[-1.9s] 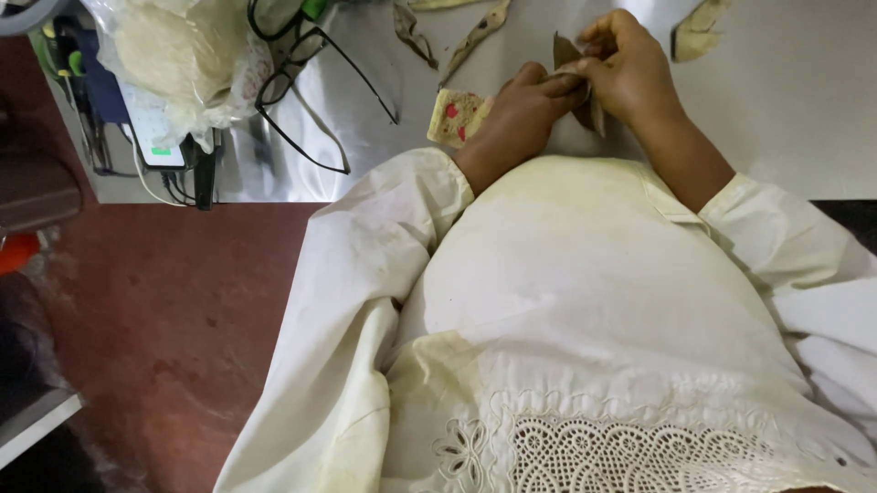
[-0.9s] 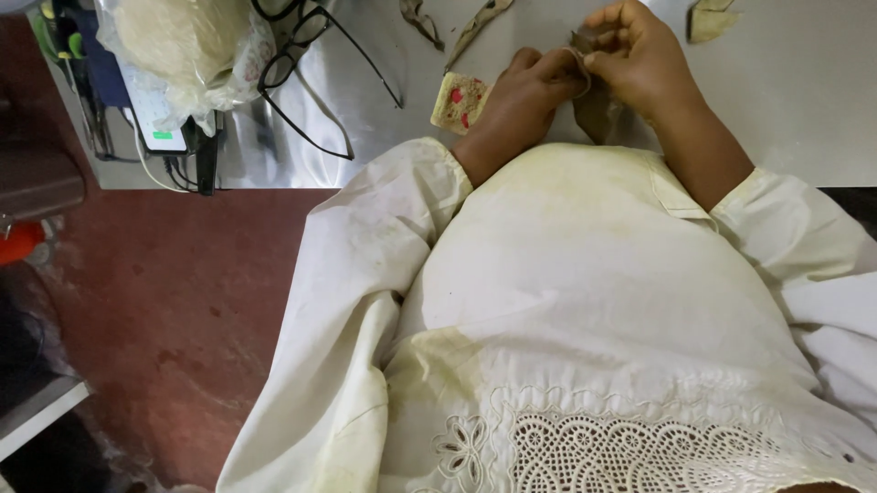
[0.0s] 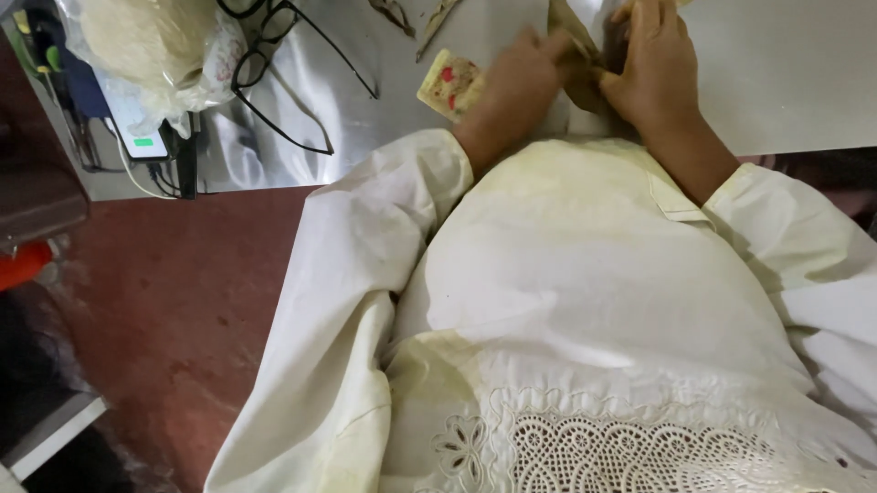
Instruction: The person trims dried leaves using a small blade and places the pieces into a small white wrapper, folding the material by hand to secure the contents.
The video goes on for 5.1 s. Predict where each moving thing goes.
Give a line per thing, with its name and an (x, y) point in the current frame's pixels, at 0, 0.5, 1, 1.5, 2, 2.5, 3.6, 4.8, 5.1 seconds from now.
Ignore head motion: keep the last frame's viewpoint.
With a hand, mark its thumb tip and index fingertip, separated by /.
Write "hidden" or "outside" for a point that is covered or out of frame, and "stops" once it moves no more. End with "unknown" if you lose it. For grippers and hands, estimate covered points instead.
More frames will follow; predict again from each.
red and cream patterned cloth: (451, 86) (444, 82) (445, 115) (505, 135) (523, 122) (528, 120) (383, 158) (485, 111) (490, 110)
broad dried leaf: (577, 58) (575, 64) (577, 69) (587, 2) hidden hidden hidden hidden hidden
curled olive dried leaf: outside outside outside outside outside outside (391, 111) (513, 36) (513, 38)
left hand: (562, 78)/(572, 60) (559, 48)/(567, 39) (543, 112)/(549, 96) (538, 106)/(551, 91) (543, 106)/(561, 87) (546, 105)/(555, 111) (412, 167)/(379, 131) (504, 45)/(504, 55) (508, 46)/(501, 59)
right hand: (598, 79)/(623, 24) (588, 80)/(622, 20) (594, 82)/(603, 65) (591, 12)/outside unknown

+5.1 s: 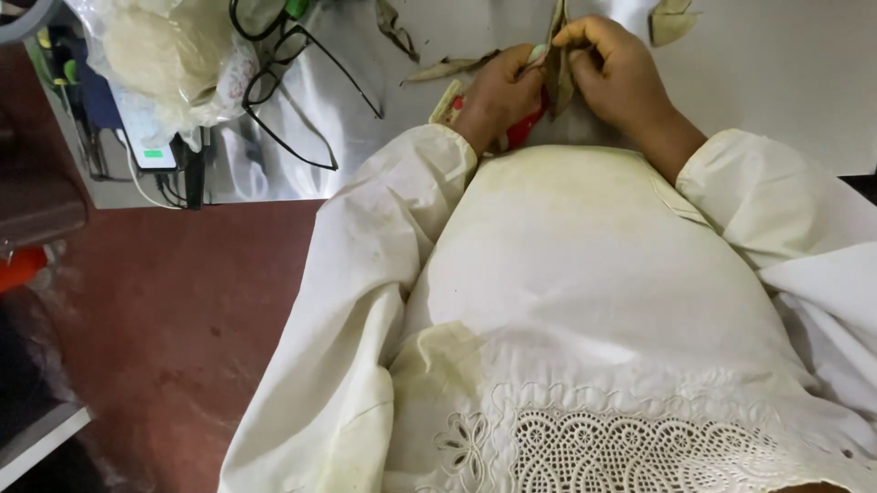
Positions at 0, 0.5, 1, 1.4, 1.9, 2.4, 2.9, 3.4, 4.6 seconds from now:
red and cream patterned cloth: (521, 126) (518, 126) (514, 128) (512, 128) (439, 112) (430, 113) (429, 118) (429, 113) (433, 106)
curled olive dried leaf: (558, 62) (557, 59) (550, 59) (551, 55) (547, 60) (536, 75) (532, 68) (537, 74) (543, 75)
left hand: (541, 66)/(534, 79) (536, 70)/(524, 78) (534, 71)/(524, 75) (538, 68)/(532, 69) (537, 98)/(563, 71) (517, 83)/(535, 58) (509, 109)/(529, 76) (512, 81)/(519, 72) (518, 75)/(533, 59)
right hand: (579, 52)/(559, 40) (606, 50)/(588, 27) (604, 29)/(609, 33) (546, 71)/(552, 58) (535, 107)/(533, 26) (543, 100)/(546, 61) (537, 97)/(536, 89) (540, 98)/(539, 93) (550, 95)/(556, 76)

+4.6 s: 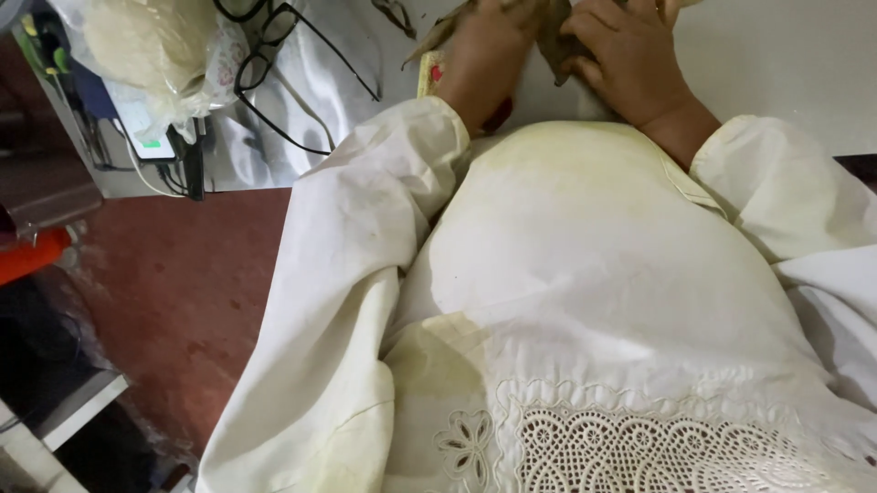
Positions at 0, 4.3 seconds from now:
curled olive dried leaf: (554, 38) outside
left hand: (527, 39)/(543, 19) (523, 51)/(568, 8)
right hand: (562, 60)/(568, 39) outside

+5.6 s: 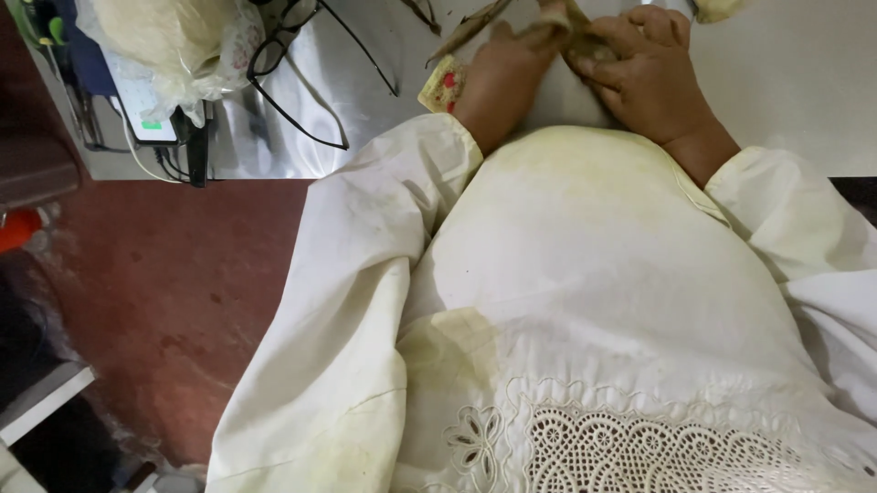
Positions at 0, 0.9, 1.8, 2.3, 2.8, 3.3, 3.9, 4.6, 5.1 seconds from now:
curled olive dried leaf: (578, 34) (578, 22) (584, 29) (586, 35) (593, 48) (575, 42) (550, 37) (548, 49) (551, 56)
left hand: (540, 65)/(566, 34) (552, 65)/(579, 35) (554, 64)/(588, 32) (550, 60)/(582, 32) (549, 50)/(574, 35) (561, 80)/(568, 64) (526, 93)/(549, 83) (534, 68)/(545, 56) (534, 64)/(536, 52)
right hand: (580, 70)/(569, 62) (593, 7)/outside (596, 29)/(605, 10) (606, 78)/(599, 65) (619, 84)/(597, 2) (591, 65)/outside (575, 74)/(545, 0) (563, 93)/(545, 3) (570, 89)/outside

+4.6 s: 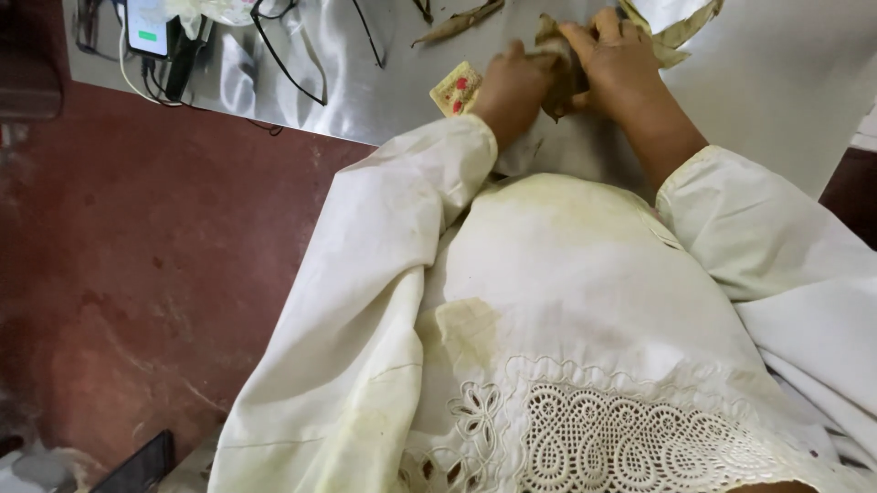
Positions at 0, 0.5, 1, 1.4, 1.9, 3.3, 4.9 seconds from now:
red and cream patterned cloth: (458, 92) (451, 92) (494, 114) (450, 96) (447, 99) (461, 107) (485, 77)
curled olive dried leaf: (556, 68) (557, 75) (556, 80) (558, 54) (560, 38) (561, 52) hidden
folded pale dried leaf: (636, 16) (636, 16) (636, 16) (636, 16) (636, 16) (636, 16) (653, 2)
left hand: (539, 83)/(552, 74) (541, 78)/(545, 68) (502, 64)/(540, 14) (530, 109)/(552, 87) (534, 101)/(546, 84) (510, 49)/(548, 13) unknown
right hand: (561, 112)/(562, 25) (567, 110)/(567, 20) (584, 117)/(553, 56) (552, 114)/(556, 35) (548, 118)/(554, 37) (587, 112)/(574, 75) (641, 37)/(663, 4)

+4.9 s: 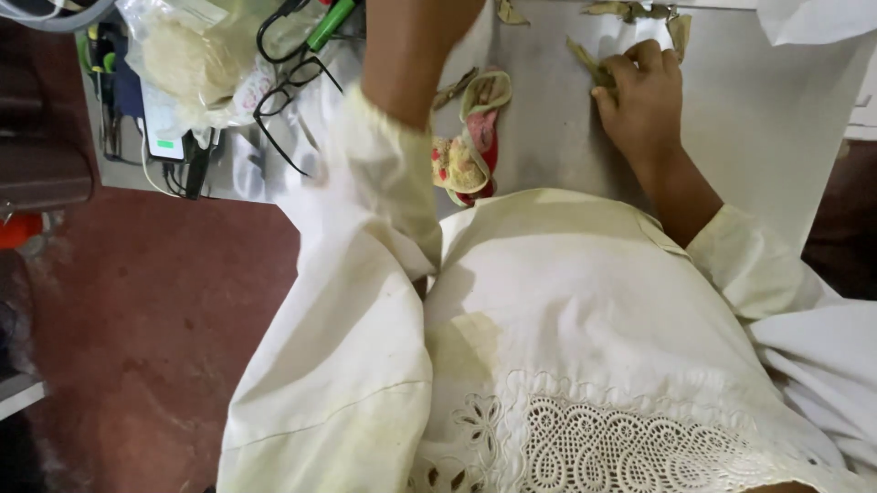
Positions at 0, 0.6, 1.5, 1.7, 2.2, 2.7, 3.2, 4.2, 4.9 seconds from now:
folded pale dried leaf: (593, 67) (568, 94) (559, 123) (561, 126) (562, 128) (564, 129) (558, 137) (552, 152) (567, 134)
right hand: (594, 91)/(607, 63) (556, 115)/(562, 111) (559, 132)/(573, 137) (559, 133)/(575, 137) (560, 128)/(578, 132) (570, 125)/(589, 98) (568, 137)/(577, 112) (566, 143)/(543, 124) (567, 136)/(557, 106)

